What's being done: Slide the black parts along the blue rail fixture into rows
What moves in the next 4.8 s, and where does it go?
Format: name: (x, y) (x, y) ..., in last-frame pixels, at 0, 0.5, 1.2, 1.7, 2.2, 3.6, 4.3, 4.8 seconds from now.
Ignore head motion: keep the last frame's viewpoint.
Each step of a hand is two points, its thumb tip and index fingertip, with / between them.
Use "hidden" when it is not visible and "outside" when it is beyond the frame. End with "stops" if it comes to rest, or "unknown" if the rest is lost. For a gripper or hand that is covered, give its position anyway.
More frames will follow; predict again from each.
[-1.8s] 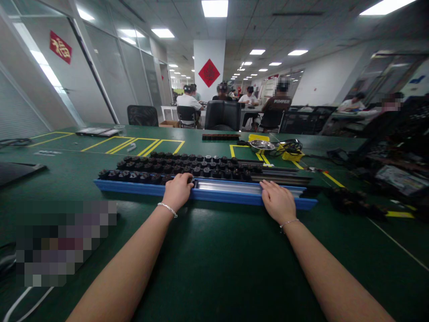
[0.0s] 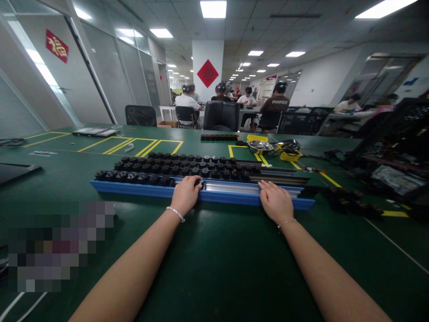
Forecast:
small black fan-like part: (199, 183) (202, 183) (204, 183) (209, 183) (211, 184) (221, 185) (222, 185) (228, 186)
left hand: (199, 185)/(200, 178) (202, 185)/(202, 178) (204, 187)/(199, 180) (207, 188)/(203, 187) (209, 190)/(207, 187) (215, 194)/(215, 186) (213, 195)/(213, 187) (213, 195)/(212, 189)
right hand: (263, 191)/(257, 184) (263, 191)/(258, 184) (263, 191)/(258, 184) (263, 191)/(258, 184) (263, 191)/(258, 184) (233, 202)/(224, 191) (235, 202)/(226, 192) (237, 200)/(229, 193)

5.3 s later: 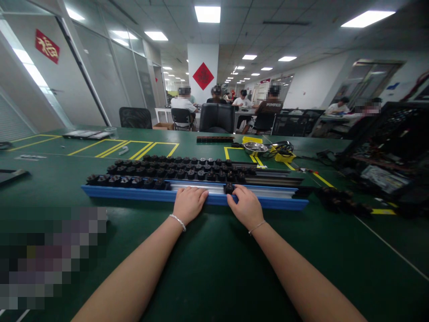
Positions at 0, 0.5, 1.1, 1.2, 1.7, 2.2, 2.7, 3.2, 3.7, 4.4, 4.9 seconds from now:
small black fan-like part: (229, 188) (234, 189) (238, 188) (239, 189) (242, 190) (246, 190) (248, 190) (249, 189) (249, 190) (256, 190) (265, 190)
left hand: (207, 193)/(206, 194) (207, 192)/(208, 186) (207, 192)/(207, 189) (207, 192)/(207, 189) (207, 192)/(207, 188) (206, 193)/(205, 187) (206, 193)/(209, 188) (216, 203)/(221, 192) (243, 212)/(243, 191) (249, 212)/(248, 192) (255, 213)/(256, 194)
right hand: (230, 195)/(231, 196) (229, 189)/(233, 188) (233, 189)/(237, 187) (234, 189)/(237, 187) (238, 188)/(241, 187) (242, 189)/(245, 188) (244, 189)/(247, 188) (246, 189)/(248, 189) (246, 190)/(248, 188) (253, 190)/(256, 188) (261, 190)/(263, 190)

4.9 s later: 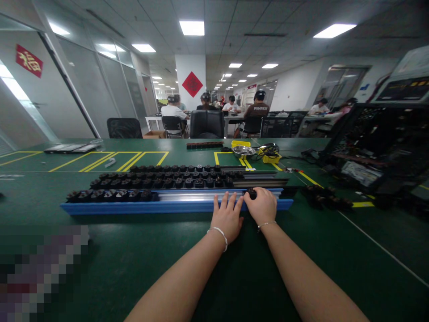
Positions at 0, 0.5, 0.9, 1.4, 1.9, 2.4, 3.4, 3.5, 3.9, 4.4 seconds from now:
small black fan-like part: (252, 193) (257, 193) (260, 193) (269, 193) (278, 192) (285, 193) (289, 193) (290, 192) (294, 192) (340, 202)
left hand: (243, 217)/(244, 198) (247, 220)/(247, 199) (256, 220)/(250, 198) (256, 221)/(253, 199) (254, 220)/(254, 199) stops
right hand: (248, 193)/(251, 193) (253, 193)/(255, 193) (257, 193)/(259, 193) (265, 193)/(266, 193) (274, 192)/(277, 191) (279, 192)/(282, 191) (283, 192)/(285, 191) (284, 192)/(286, 191) (287, 192)/(289, 191) (330, 200)/(335, 199)

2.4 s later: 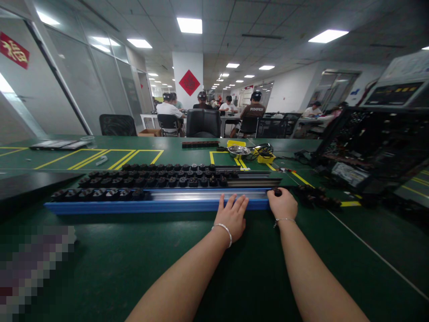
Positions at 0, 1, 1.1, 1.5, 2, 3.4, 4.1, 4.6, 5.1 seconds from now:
small black fan-like part: (278, 192) (282, 192) (283, 191) (287, 192) (330, 201) hidden hidden hidden hidden
right hand: (272, 191)/(275, 190) (276, 191)/(278, 190) (277, 191)/(279, 191) (280, 191)/(282, 190) (320, 199)/(325, 198) (241, 192)/(241, 184) (237, 192)/(236, 186) (216, 201)/(216, 192) (216, 201)/(217, 193)

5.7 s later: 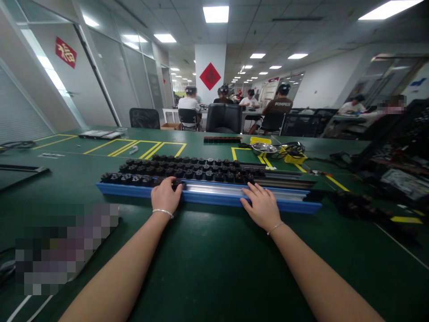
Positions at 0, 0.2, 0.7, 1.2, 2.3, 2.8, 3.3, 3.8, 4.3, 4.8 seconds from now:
small black fan-like part: (176, 183) (178, 183) (181, 184) (184, 184) (188, 185) (190, 185) (191, 185) (193, 185) (195, 185) (197, 185)
left hand: (180, 184)/(175, 179) (181, 184)/(177, 179) (184, 185)/(180, 180) (188, 185)/(184, 181) (192, 186)/(189, 182) (194, 186)/(190, 181) (194, 186)/(191, 182) (196, 186)/(194, 182) stops

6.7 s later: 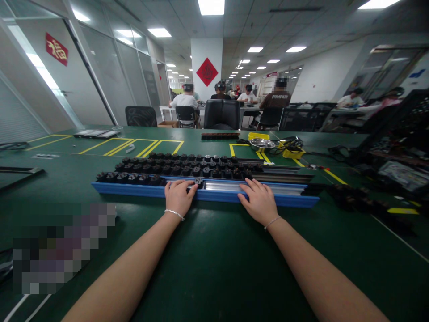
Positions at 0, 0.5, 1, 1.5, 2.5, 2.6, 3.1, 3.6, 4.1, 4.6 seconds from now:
small black fan-like part: (199, 182) (201, 182) (203, 183) (204, 183) (206, 183) (207, 183) (209, 183) (211, 183) (213, 183) (215, 183)
left hand: (195, 185)/(194, 184) (197, 186)/(197, 184) (198, 187)/(198, 185) (199, 188)/(200, 186) (199, 189)/(202, 186) (200, 189)/(202, 186) (202, 191)/(203, 186) (204, 193)/(205, 186) (207, 195)/(207, 185) (210, 198)/(212, 186)

